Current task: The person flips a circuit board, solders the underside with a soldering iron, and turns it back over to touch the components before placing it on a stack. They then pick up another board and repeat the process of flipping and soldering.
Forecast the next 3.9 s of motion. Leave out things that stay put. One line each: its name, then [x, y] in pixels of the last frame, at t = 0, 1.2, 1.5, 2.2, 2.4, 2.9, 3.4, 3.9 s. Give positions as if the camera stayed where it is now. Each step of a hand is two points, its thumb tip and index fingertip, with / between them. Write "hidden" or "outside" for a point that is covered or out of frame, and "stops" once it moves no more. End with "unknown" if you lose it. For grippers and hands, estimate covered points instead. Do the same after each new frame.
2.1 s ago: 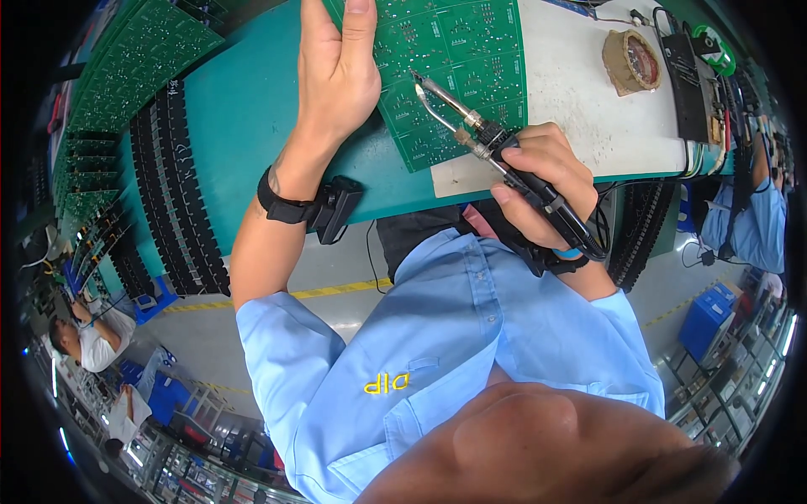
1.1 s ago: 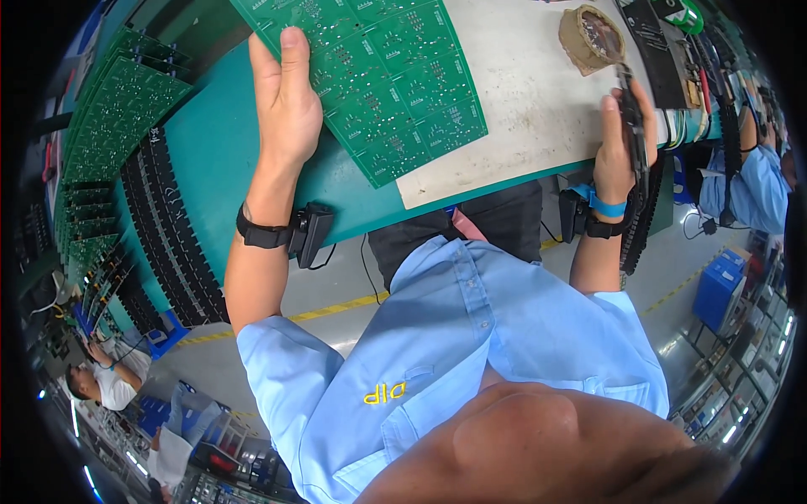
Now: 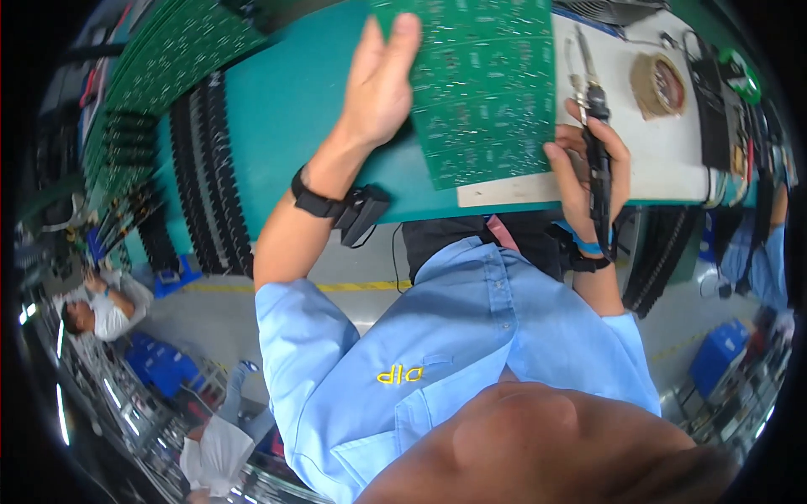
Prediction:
green circuit board: [482, 44] [471, 51] [469, 52] [462, 57] [457, 57] [458, 61] stops
black soldering iron with feed tube: [596, 132] [595, 137] [595, 138] [592, 144] [604, 145] [584, 168] [586, 168] hidden
left hand: [386, 22]/[409, 5] [379, 16]/[423, 2] [378, 17]/[417, 2] [383, 19]/[423, 9] stops
right hand: [551, 151]/[589, 118] [553, 147]/[587, 117] [554, 148]/[586, 119] [552, 152]/[582, 124] [572, 156]/[597, 130] [562, 189]/[585, 160] [564, 188]/[581, 158] unknown

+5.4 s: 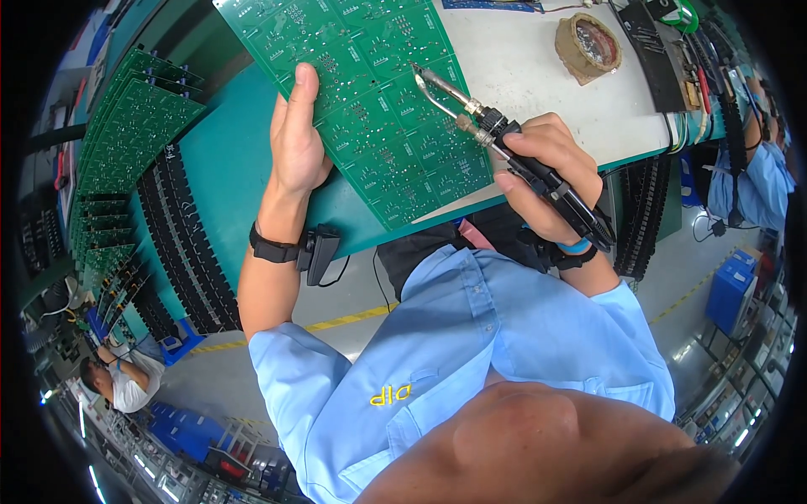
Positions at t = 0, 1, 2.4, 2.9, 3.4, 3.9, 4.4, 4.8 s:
green circuit board: [376, 86] [378, 85] [394, 90] [394, 89] [395, 89] [396, 91] [400, 98] [409, 96]
black soldering iron with feed tube: [517, 152] [611, 126] [537, 118] [537, 116] [537, 116] [549, 116] [562, 116] [492, 160]
left hand: [301, 67]/[337, 44] [301, 70]/[335, 45] [301, 70]/[351, 51] [305, 67]/[353, 48] [303, 65]/[356, 46] [300, 64]/[353, 43] [315, 67]/[359, 53] [327, 65]/[375, 52]
right hand: [505, 179]/[509, 136] [585, 121]/[601, 96] [492, 149]/[526, 102] stops

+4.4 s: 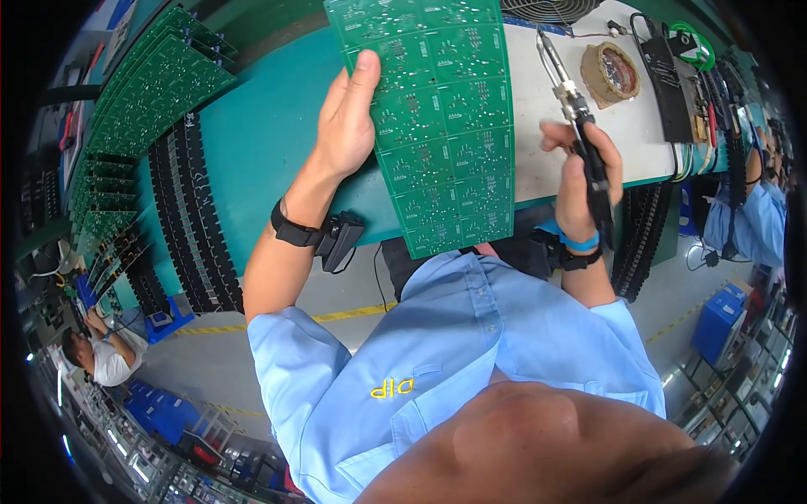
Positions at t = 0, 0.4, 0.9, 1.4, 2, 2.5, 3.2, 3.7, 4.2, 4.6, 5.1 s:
green circuit board: [436, 98] [446, 98] [447, 99] [446, 102] [439, 123] stops
black soldering iron with feed tube: [584, 135] [520, 167] [510, 164] [623, 153] [556, 176] [550, 173] [634, 150] [556, 178] [570, 172] [627, 149] [548, 138]
left hand: [361, 55]/[401, 50] [374, 55]/[418, 51] [374, 56]/[417, 48] [374, 56]/[416, 51] [358, 54]/[414, 50] [359, 54]/[416, 51] [359, 53]/[415, 48] [353, 56]/[409, 50] [354, 56]/[410, 51] [353, 56]/[407, 49] [355, 58]/[413, 52]
right hand: [559, 158]/[583, 120] [508, 196]/[514, 157] [504, 191]/[503, 155] [587, 161]/[612, 130] [540, 200]/[558, 163] [536, 198]/[550, 162] [604, 144]/[633, 124] [537, 200]/[556, 165] [551, 194]/[570, 161] [605, 134]/[623, 116] [508, 163]/[540, 121]

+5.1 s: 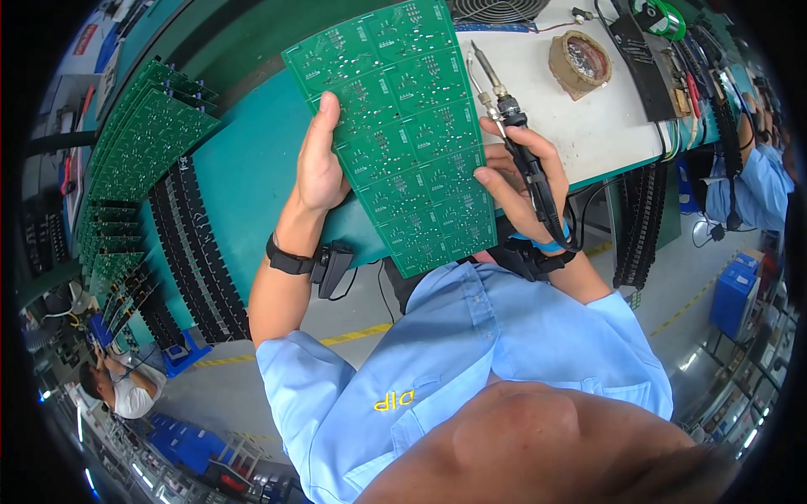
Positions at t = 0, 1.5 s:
green circuit board: [407, 144] [417, 162]
black soldering iron with feed tube: [521, 141] [503, 146]
left hand: [321, 94]/[377, 78] [292, 84]/[344, 71]
right hand: [485, 172]/[509, 126] [475, 173]/[485, 131]

